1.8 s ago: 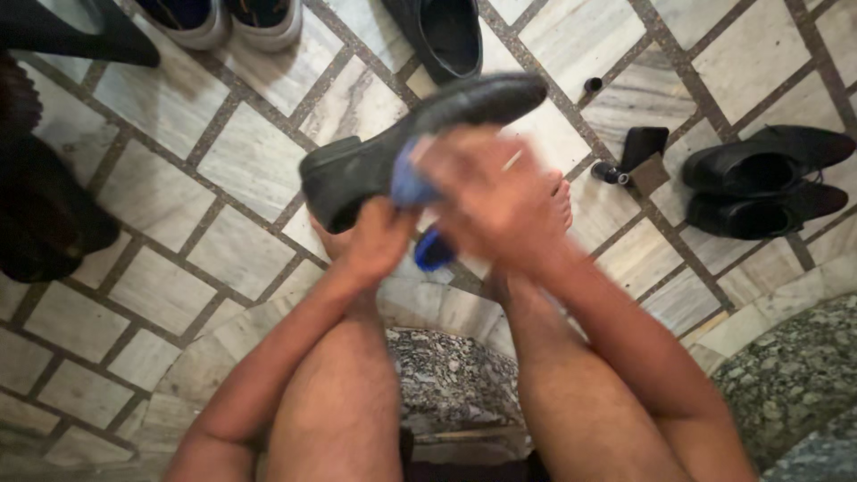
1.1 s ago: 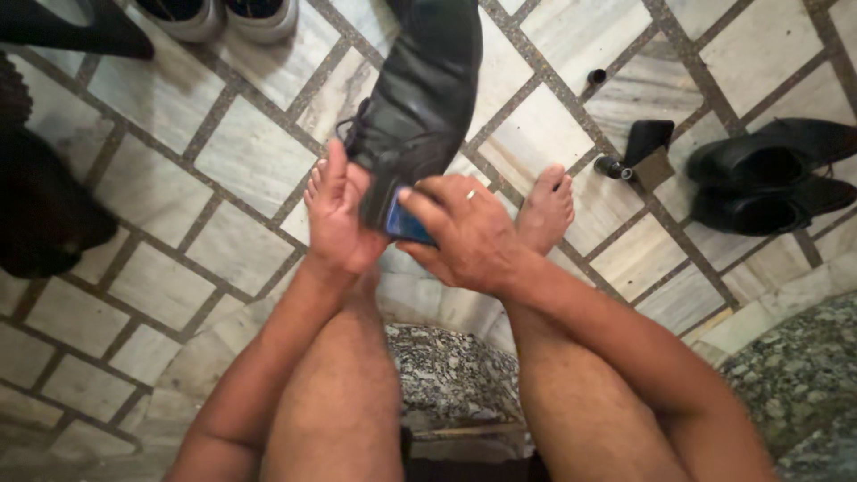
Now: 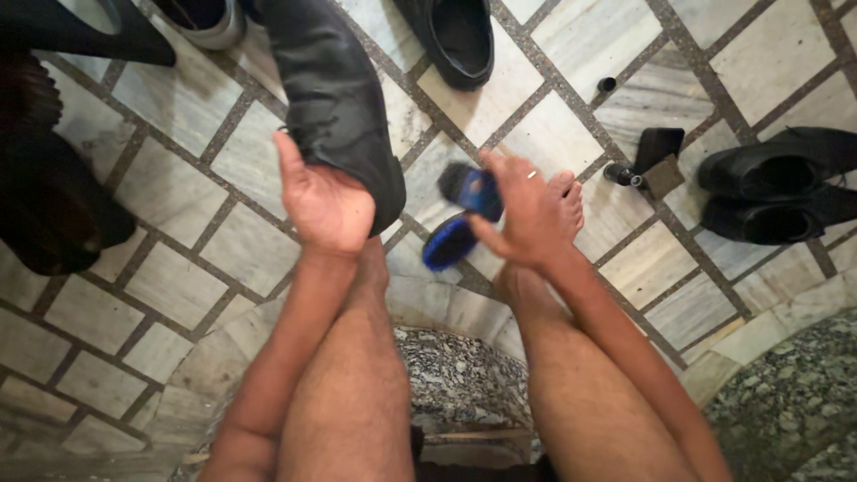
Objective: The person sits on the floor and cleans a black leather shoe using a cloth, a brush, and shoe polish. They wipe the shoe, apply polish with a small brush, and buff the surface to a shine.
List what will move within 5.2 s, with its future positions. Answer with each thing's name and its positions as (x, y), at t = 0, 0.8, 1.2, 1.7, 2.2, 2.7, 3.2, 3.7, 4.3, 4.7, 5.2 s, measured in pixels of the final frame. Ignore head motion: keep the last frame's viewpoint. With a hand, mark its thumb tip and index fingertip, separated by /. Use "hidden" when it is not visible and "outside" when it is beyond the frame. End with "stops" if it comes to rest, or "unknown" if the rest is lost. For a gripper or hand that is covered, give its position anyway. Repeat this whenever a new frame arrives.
black leather lace-up shoe: (337, 100) (398, 112) (438, 103) (435, 106) (433, 108) (442, 98) (442, 105) stops
black leather lace-up shoe: (445, 29) (497, 138) (508, 177) (508, 177) (508, 177) (508, 177) (508, 177) (508, 177) (498, 168) (493, 171) (539, 178)
rectangular blue-backed shoe shine sponge: (471, 189) (467, 258) (589, 115) (564, 146) (622, 150) (706, 250) (688, 284) stops
small dark shoe polish bottle: (621, 175) (621, 175) (621, 175) (621, 175) (621, 175) (621, 175) (621, 175) (621, 175) (624, 188) (590, 210) (608, 216)
left hand: (275, 133)/(320, 93) (393, 127)/(406, 127) (455, 216)/(425, 145) (437, 207)/(429, 152) (430, 197)/(428, 153) (430, 184)/(432, 152) (432, 196)/(436, 176) (446, 198)/(445, 193) (468, 188)/(461, 192) (470, 171)/(471, 171) (485, 205)/(497, 176)
right hand: (473, 219)/(479, 164) (475, 283)/(464, 235) (568, 127)/(610, 84) (543, 160)/(564, 127) (597, 165)/(645, 128) (700, 266)/(731, 264) (686, 284)/(716, 299) (637, 210)/(690, 168) (618, 197)/(633, 180) (584, 217)/(599, 201) (593, 227)/(627, 181)

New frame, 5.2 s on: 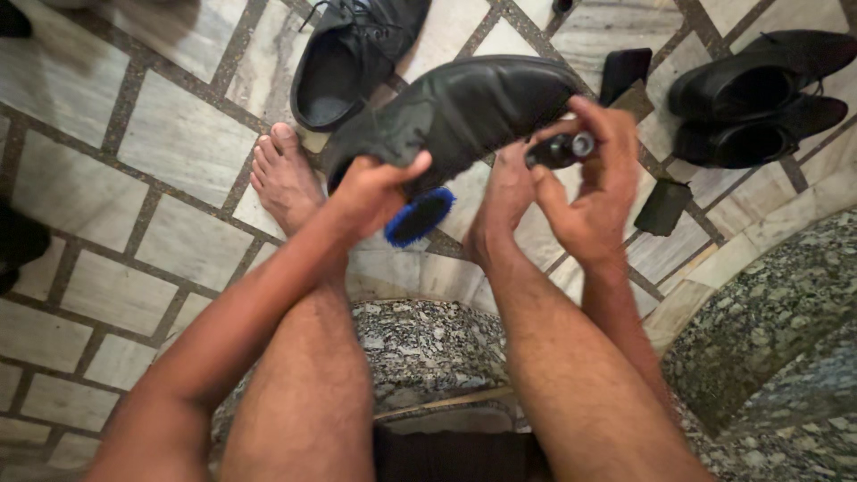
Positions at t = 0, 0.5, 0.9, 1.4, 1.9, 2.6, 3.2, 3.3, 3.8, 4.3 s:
black leather lace-up shoe: (449, 120) (411, 136) (384, 120) (383, 132) (391, 135) (403, 146) (408, 142) (407, 135) (401, 137) (397, 136)
small dark shoe polish bottle: (558, 150) (537, 145) (571, 136) (542, 124) (553, 121) (542, 113) (537, 127) (579, 136) (525, 160) (479, 142)
left hand: (420, 159)/(431, 122) (399, 187)/(422, 140) (383, 161)/(405, 130) (392, 162)/(426, 147) (391, 163)/(425, 147) (417, 194)/(425, 179) (389, 159)/(427, 150) (382, 152)/(426, 149) (372, 144)/(420, 134) (380, 150)/(426, 142)
right hand: (541, 167)/(572, 105) (520, 168)/(544, 103) (564, 159)/(602, 127) (537, 128)/(555, 109) (553, 130)/(569, 104) (543, 125)/(554, 98) (551, 137)/(563, 119) (582, 158)/(603, 131) (528, 182)/(542, 161) (490, 162)/(495, 139)

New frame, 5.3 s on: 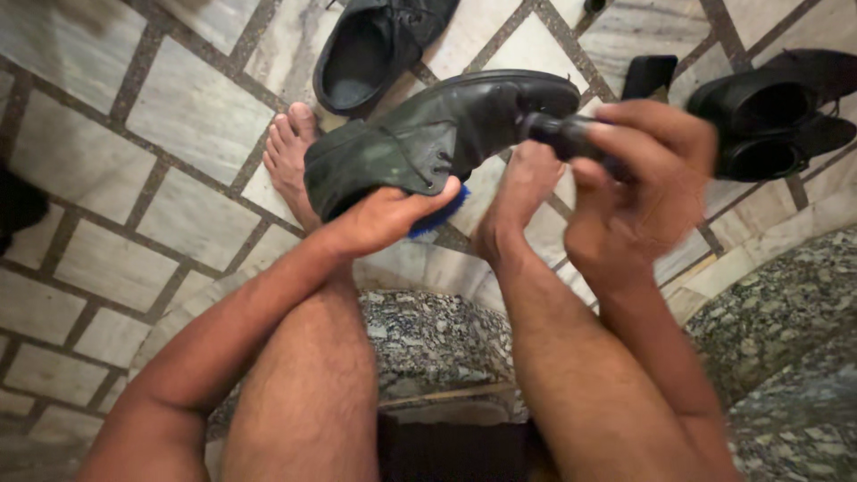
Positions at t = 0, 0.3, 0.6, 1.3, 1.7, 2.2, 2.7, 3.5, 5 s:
black leather lace-up shoe: (431, 138) (431, 143) (446, 132) (445, 138) (452, 129) (444, 133) (444, 134) (436, 128) (409, 105)
small dark shoe polish bottle: (569, 137) (571, 146) (601, 167) (517, 155) (523, 185) (511, 173) (515, 176) (568, 170) (581, 104)
left hand: (450, 195)/(439, 158) (450, 199)/(442, 163) (428, 178)/(454, 157) (416, 153)/(455, 143) (393, 134)/(443, 128) (410, 151)/(451, 142) (427, 170)/(414, 210) (440, 186)/(457, 185) (371, 147)/(388, 116)
right hand: (557, 162)/(580, 138) (558, 156)/(579, 132) (579, 166)/(609, 137) (504, 177)/(519, 165) (503, 187)/(520, 170) (487, 187)/(495, 166) (485, 190)/(491, 190) (514, 157)/(558, 143) (556, 129)/(544, 133)

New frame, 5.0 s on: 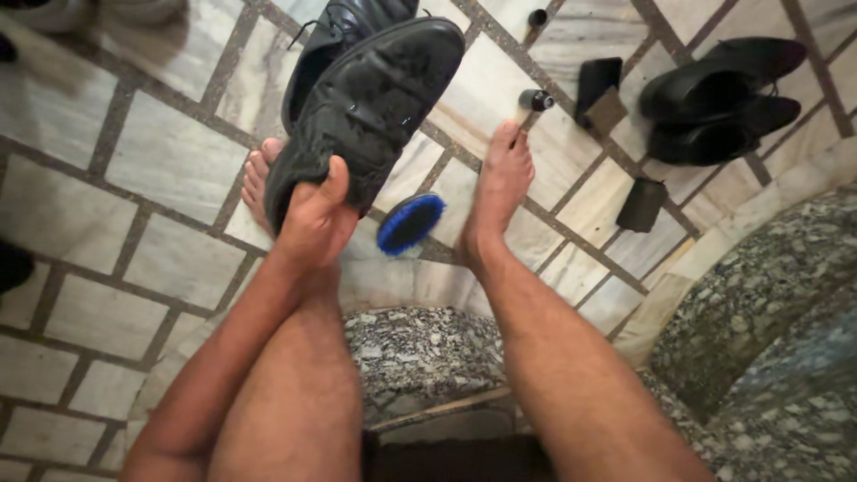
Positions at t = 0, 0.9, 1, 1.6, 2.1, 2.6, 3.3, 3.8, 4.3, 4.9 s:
black leather lace-up shoe: (362, 118) (346, 126) (346, 124) (336, 122) (331, 131) (340, 126) (377, 131) (380, 136) (383, 138) (391, 132)
small brown sponge pad: (605, 112) (605, 112) (605, 112) (605, 112) (605, 112) (605, 112) (605, 112) (605, 112) (595, 105) (448, 71)
left hand: (329, 163)/(343, 131) (311, 167)/(332, 147) (308, 166)/(325, 142) (308, 169)/(323, 131) (298, 175)/(309, 138) (306, 174)/(307, 130) (322, 168)/(324, 149) (333, 159)/(357, 129) (343, 156)/(372, 130) (358, 156)/(399, 141)
right hand: (507, 123)/(500, 128) (498, 123)/(487, 131) (498, 122)/(488, 130) (491, 117)/(486, 125) (491, 118)/(482, 125) (493, 118)/(491, 125) (505, 119)/(502, 126) (556, 119)/(577, 92) (588, 123)/(600, 88) (469, 96)/(482, 55)

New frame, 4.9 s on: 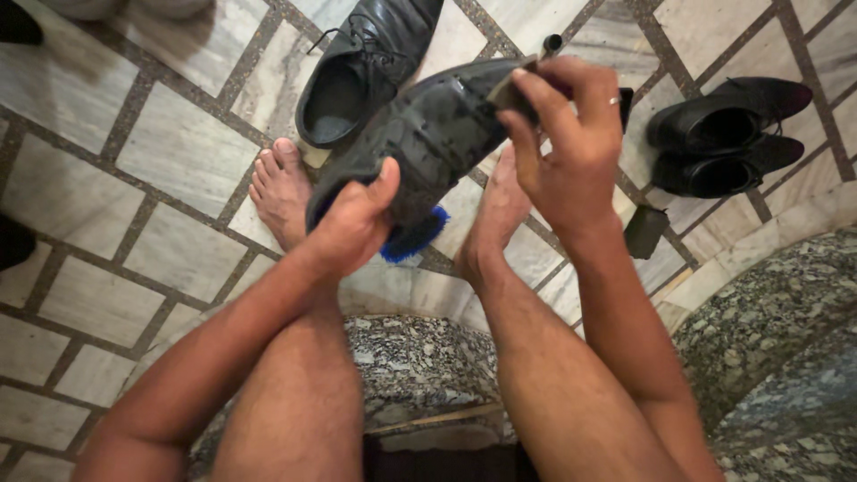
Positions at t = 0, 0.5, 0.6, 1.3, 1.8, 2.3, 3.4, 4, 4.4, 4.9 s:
black leather lace-up shoe: (422, 141) (408, 138) (415, 127) (416, 129) (385, 144) (385, 145) (378, 157) (398, 139) (357, 182) (353, 176)
small brown sponge pad: (513, 88) (494, 87) (462, 129) (432, 177) (518, 69) (466, 138) (487, 127) (581, 133) (438, 160) (452, 153)
left hand: (389, 160)/(427, 149) (348, 136)/(421, 122) (343, 131)/(420, 122) (325, 122)/(395, 118) (393, 185)/(324, 142) (385, 174)/(304, 137) (397, 197)/(314, 136) (391, 190)/(285, 136) (419, 241)/(329, 146) (409, 235)/(356, 150)
right hand: (502, 113)/(522, 76) (499, 110)/(489, 83) (483, 130)/(478, 115) (462, 148)/(451, 125) (495, 101)/(493, 70) (449, 149)/(451, 129) (457, 134)/(462, 113) (529, 121)/(545, 104) (438, 161)/(418, 132) (434, 161)/(418, 142)

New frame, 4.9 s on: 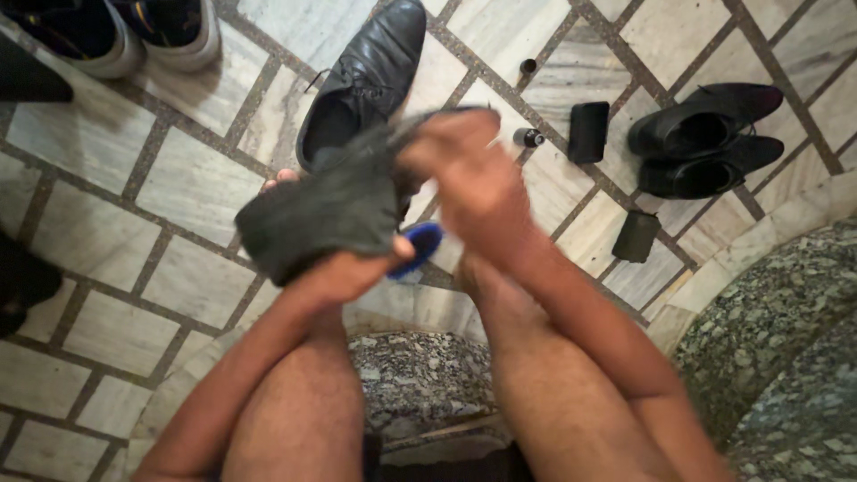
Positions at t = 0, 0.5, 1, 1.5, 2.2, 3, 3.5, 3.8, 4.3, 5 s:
black leather lace-up shoe: (355, 194) (397, 183) (396, 183) (392, 175) (396, 159) (380, 138) (371, 125) (349, 113) (330, 98) (351, 103)
small brown sponge pad: (408, 154) (402, 144) (395, 139) (386, 164) (382, 205) (396, 147) (434, 117) (396, 175) (350, 210) (344, 198)
left hand: (407, 247)/(357, 171) (375, 194)/(394, 187) (354, 176)/(399, 166) (371, 189)/(410, 176) (336, 189)/(354, 168) (284, 166)/(366, 144) (271, 148)/(340, 127) (253, 147)/(333, 122) (264, 150)/(328, 124) (301, 158)/(339, 148)
right hand: (422, 175)/(406, 158) (411, 171)/(405, 155) (402, 165)/(397, 146) (391, 186)/(387, 175) (390, 217)/(385, 206) (410, 161)/(403, 132) (433, 132)/(437, 107) (387, 178)/(393, 161) (356, 214)/(358, 198) (354, 204)/(352, 189)

